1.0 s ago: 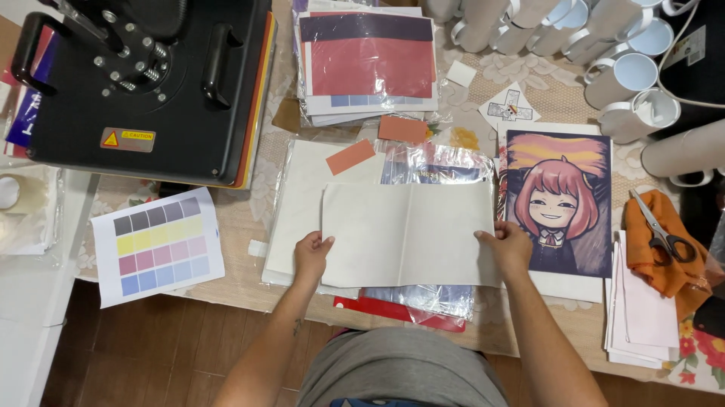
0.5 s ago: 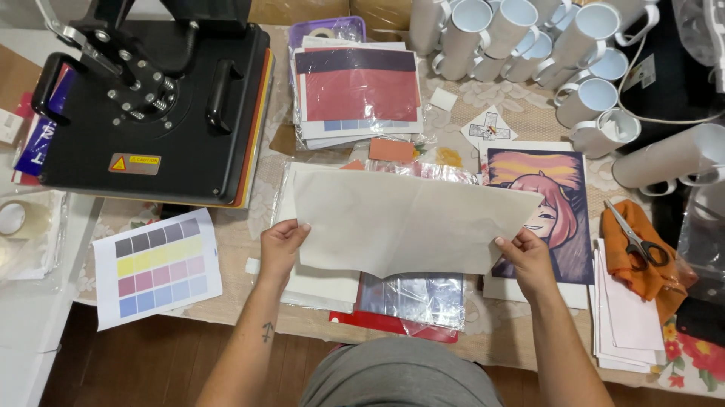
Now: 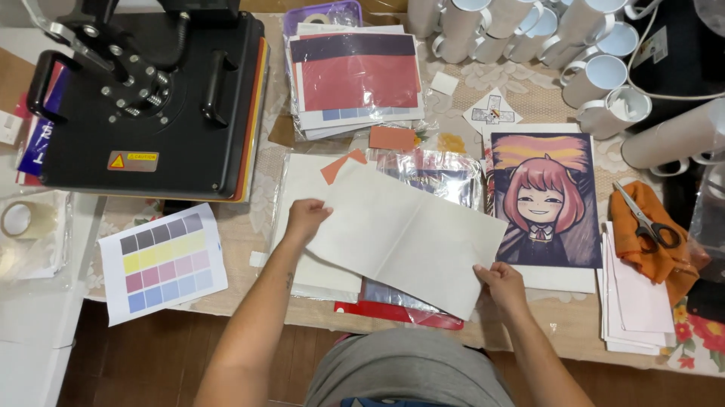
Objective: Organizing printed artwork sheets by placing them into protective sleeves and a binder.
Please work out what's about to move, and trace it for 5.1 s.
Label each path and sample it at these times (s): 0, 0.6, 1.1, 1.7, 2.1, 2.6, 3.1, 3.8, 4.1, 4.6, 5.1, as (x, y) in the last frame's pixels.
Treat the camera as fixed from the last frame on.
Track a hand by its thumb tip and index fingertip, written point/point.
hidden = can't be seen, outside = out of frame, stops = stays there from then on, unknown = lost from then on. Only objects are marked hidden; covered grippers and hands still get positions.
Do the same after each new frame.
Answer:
long folded white sheet with zombie artwork: (406, 237) (412, 222) (440, 173) (465, 139) (448, 165) (457, 168) (436, 195) (427, 216) (436, 216) (469, 225) (474, 232)
left hand: (332, 206)/(327, 199) (408, 146)/(407, 147) (411, 86)/(416, 84) (429, 79)/(436, 84) (429, 94)/(440, 97) (352, 129)/(357, 133) (213, 204)/(217, 205) (262, 208)/(264, 214) (302, 207)/(306, 207) (435, 213)/(433, 217) (456, 227)/(455, 229)
right hand: (477, 268)/(483, 273) (393, 298)/(392, 300) (452, 282)/(452, 276) (530, 167)/(512, 166) (534, 170)/(518, 166) (560, 168)/(558, 156) (581, 239)/(579, 246) (361, 247)/(368, 214) (359, 249)/(368, 215) (387, 243)/(390, 228) (399, 248)/(403, 242)

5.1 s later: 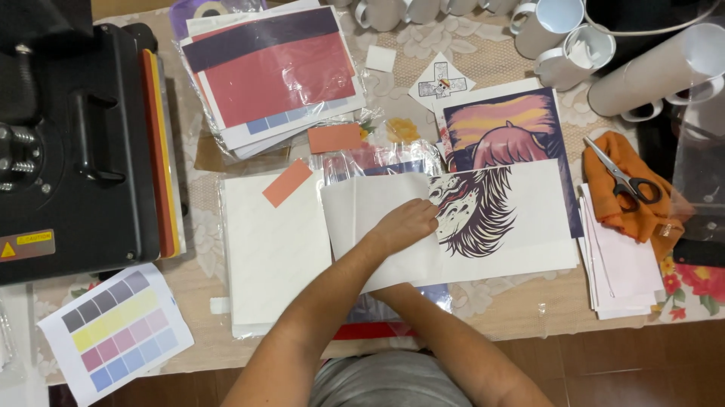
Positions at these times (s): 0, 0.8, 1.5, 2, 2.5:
left hand: (428, 222)/(427, 225) (432, 223)/(435, 222) (442, 259)/(436, 212) stops
right hand: (370, 262)/(373, 253) (430, 277)/(442, 249) (458, 237)/(474, 216) (529, 237)/(575, 234) (541, 242)/(577, 249)

